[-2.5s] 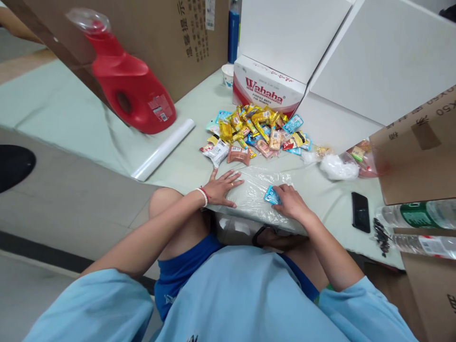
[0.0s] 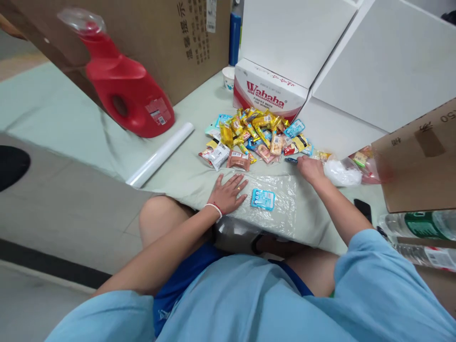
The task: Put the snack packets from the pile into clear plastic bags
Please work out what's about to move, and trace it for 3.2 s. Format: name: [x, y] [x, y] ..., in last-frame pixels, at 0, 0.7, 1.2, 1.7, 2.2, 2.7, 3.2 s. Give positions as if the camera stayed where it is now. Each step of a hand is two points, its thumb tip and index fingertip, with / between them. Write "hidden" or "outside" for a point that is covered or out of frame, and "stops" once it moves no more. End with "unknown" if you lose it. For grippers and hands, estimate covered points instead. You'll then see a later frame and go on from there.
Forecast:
clear plastic wrap sheet: [260, 201] [257, 203] [256, 209] [258, 209] [260, 197] [259, 191] [258, 194]
light blue snack packet: [292, 160] [265, 197] [261, 197] stops
left hand: [246, 195]/[249, 181] [246, 195]/[249, 181] [236, 194]/[241, 184] [218, 219]/[238, 202] [235, 190]/[235, 194] [233, 187]/[226, 174] [234, 184]/[232, 184]
right hand: [299, 163]/[298, 163] [267, 207]/[265, 204] [273, 218]/[269, 214] [288, 229]/[281, 227] [285, 191]/[287, 200] [281, 177]/[283, 167] [266, 182]/[261, 182]

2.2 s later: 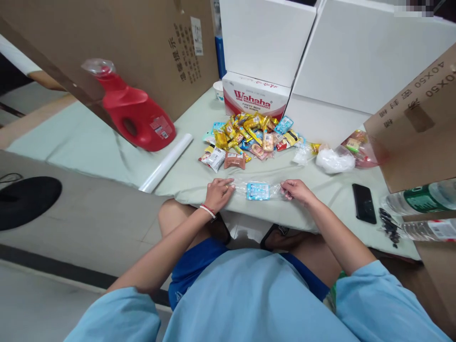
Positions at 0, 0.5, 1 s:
left hand: [233, 186]/[235, 191] [231, 184]/[224, 174] [233, 182]/[231, 182]
right hand: [279, 182]/[282, 191] [274, 170]/[276, 161] [260, 176]/[256, 177]

